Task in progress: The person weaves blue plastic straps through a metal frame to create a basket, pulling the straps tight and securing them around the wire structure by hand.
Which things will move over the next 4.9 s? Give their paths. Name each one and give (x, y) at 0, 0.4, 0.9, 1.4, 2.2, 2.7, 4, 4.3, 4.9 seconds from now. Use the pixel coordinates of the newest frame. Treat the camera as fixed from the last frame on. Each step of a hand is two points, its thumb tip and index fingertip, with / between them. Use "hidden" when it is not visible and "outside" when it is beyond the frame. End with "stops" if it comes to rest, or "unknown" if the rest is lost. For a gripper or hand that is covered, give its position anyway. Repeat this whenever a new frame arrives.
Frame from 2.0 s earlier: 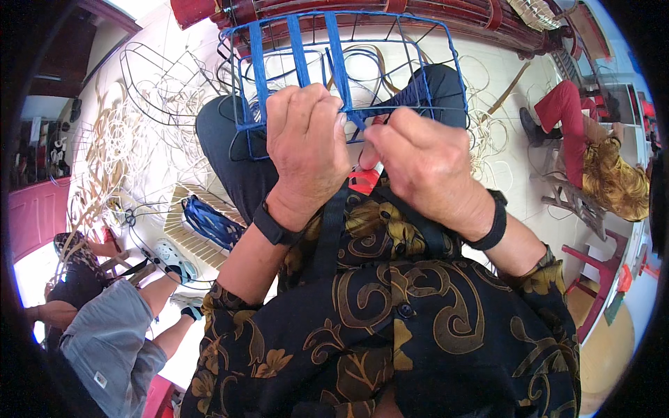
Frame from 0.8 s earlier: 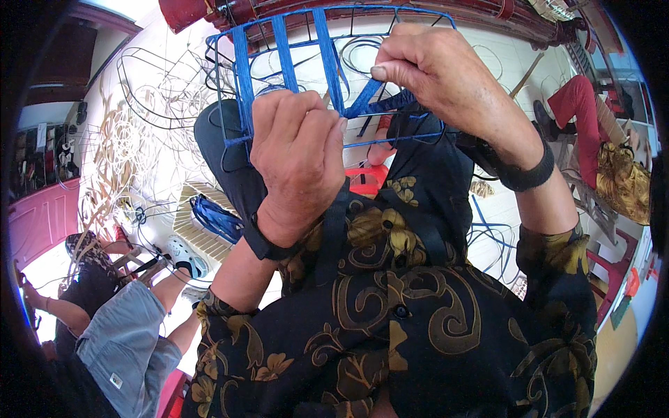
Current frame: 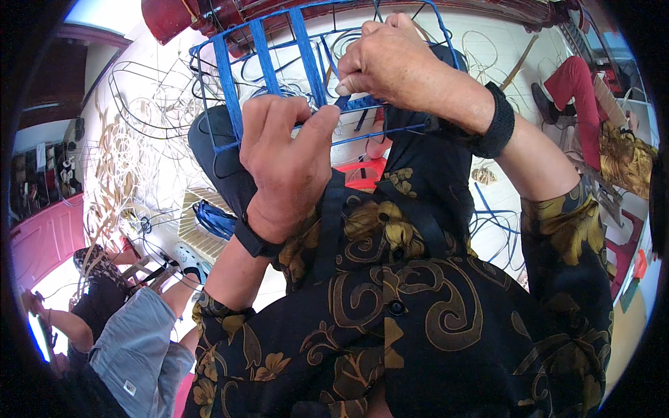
blue-wrapped wire basket frame: (319, 73) (318, 73) (340, 77) (338, 85) (332, 87) (331, 77) (339, 82) (339, 79) (345, 76)
long blue plastic strap: (343, 101) (351, 88) (391, 94) (356, 131) (362, 131) (370, 124) (479, 165) (431, 171) (381, 161)
left hand: (323, 122)/(330, 112) (327, 117)/(330, 108) (325, 116)/(333, 108) (321, 121)/(330, 98) (324, 129)/(333, 111) (322, 124)/(330, 110) (334, 123)/(341, 110) stops
right hand: (343, 88)/(348, 82) (384, 82)/(380, 60) (353, 163)/(346, 117) (371, 143)/(373, 164) (381, 140)/(380, 167) (399, 138)/(396, 150) unknown

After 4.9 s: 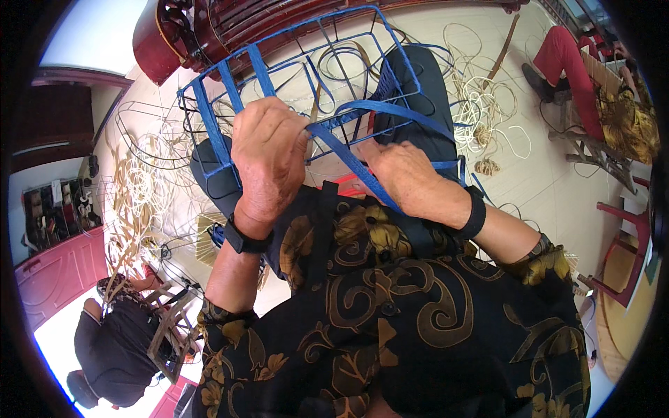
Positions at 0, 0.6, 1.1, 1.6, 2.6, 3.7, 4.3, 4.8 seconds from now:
long blue plastic strap: (355, 165) (415, 153) (352, 152) (359, 163) (346, 152) (346, 158) (403, 169) (380, 172)
right hand: (364, 177)/(368, 157) (586, 239)/(582, 247) (401, 154)/(387, 144) (389, 190)/(406, 196) (362, 166)/(366, 157) (367, 160)/(364, 159) (548, 244)/(554, 248) (477, 157)/(463, 149)

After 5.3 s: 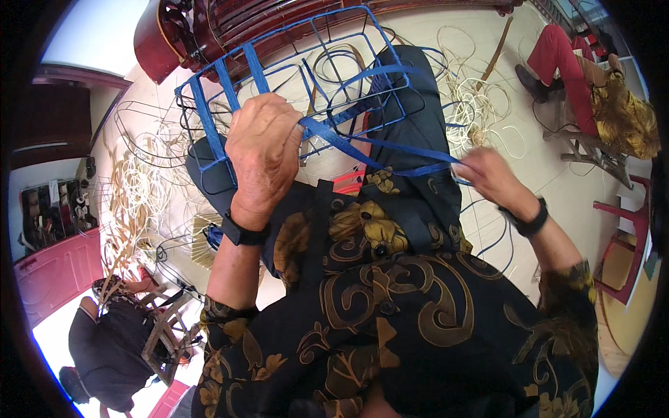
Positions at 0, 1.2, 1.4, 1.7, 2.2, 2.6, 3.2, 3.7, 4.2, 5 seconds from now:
blue-wrapped wire basket frame: (296, 92) (292, 93) (291, 94) (296, 92) (286, 91) (276, 98) (283, 99) (283, 99) (281, 90) (280, 102)
long blue plastic strap: (376, 159) (380, 161) (412, 166) (366, 150) (318, 115) (304, 117) (311, 124) (309, 104) (312, 104) (316, 126)
left hand: (299, 123)/(298, 118) (297, 124)/(299, 118) (297, 124)/(300, 118) (299, 123)/(301, 117) (300, 122)/(300, 111) (333, 169)/(330, 163) (320, 143)/(324, 106) (319, 139)/(332, 108) (283, 146)/(282, 130) (280, 137)/(272, 130)
right hand: (458, 171)/(468, 178) (495, 174)/(497, 180) (578, 230)/(580, 227) (515, 158)/(510, 143) (337, 119)/(320, 104) (345, 107)/(331, 103) (340, 124)/(326, 116) (317, 81)/(322, 71) (317, 83)/(326, 78) (358, 136)/(337, 121)

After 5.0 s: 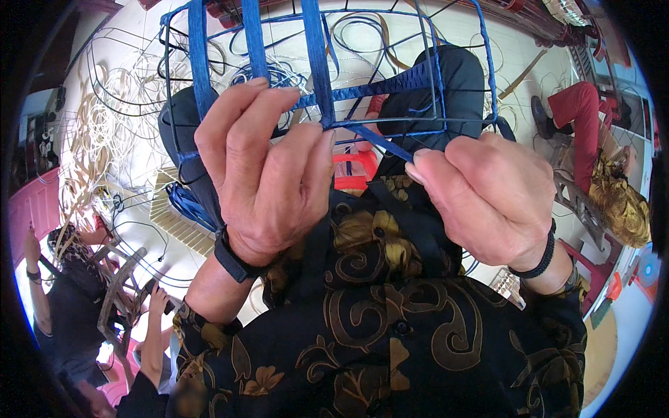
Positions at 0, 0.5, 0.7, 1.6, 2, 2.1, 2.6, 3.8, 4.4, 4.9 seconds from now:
blue-wrapped wire basket frame: (326, 78) (324, 69) (321, 63) (331, 59) (352, 68) (353, 69) (350, 66) (354, 66) (345, 70) (348, 75)
long blue plastic strap: (382, 142) (383, 109) (376, 96) (393, 81) (418, 77) (418, 78) (377, 148) (503, 269) (432, 207) (425, 233)
left hand: (312, 131)/(311, 123) (312, 127)/(313, 121) (311, 123)/(312, 120) (345, 115)/(354, 105) (346, 117)/(351, 109) (344, 114)/(348, 109) (345, 116)/(351, 113) (352, 127)/(368, 119) (346, 121)/(369, 114) (358, 133)/(376, 121)
right hand: (429, 174)/(426, 158) (425, 102)/(431, 85) (409, 70)/(421, 70) (446, 72)/(442, 49) (380, 185)/(379, 120) (371, 179)/(368, 114) (389, 181)/(388, 197) (531, 410)/(536, 407) (473, 283)/(461, 274) (492, 285)/(467, 273)

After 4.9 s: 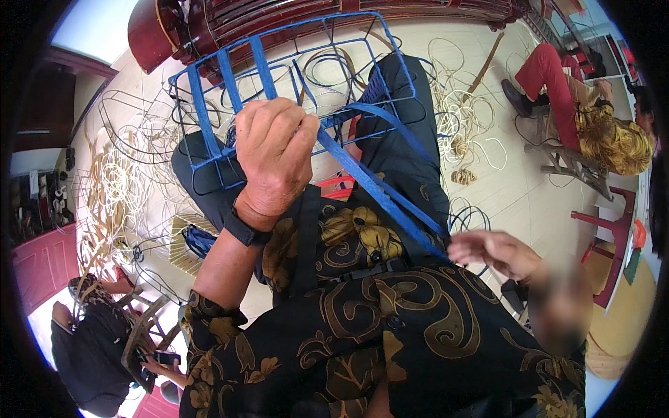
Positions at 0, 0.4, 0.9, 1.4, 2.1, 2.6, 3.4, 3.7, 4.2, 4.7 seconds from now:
long blue plastic strap: (382, 195) (373, 181) (378, 178) (410, 194) (368, 173) (376, 186) (388, 182) (382, 170) (346, 163) (397, 182)
right hand: (478, 241)/(456, 241) (345, 158)/(347, 146) (349, 175)/(352, 167) (501, 278)/(498, 287) (423, 190)/(425, 197) (505, 222)/(495, 204) (536, 272)/(541, 271) (497, 190)/(492, 179) (357, 164)/(364, 161) (559, 269)/(562, 269)

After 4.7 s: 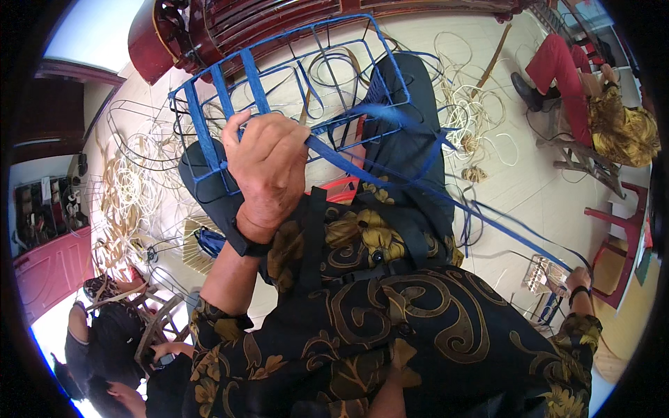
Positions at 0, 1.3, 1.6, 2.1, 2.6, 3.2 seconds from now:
long blue plastic strap: (402, 183) (387, 179) (342, 162) (384, 198) (373, 175) (391, 169)
right hand: (569, 271)/(572, 270) (557, 207)/(557, 205) (365, 161)/(356, 157) (547, 247)/(551, 251) (465, 174)/(457, 157) (537, 181)/(537, 177)

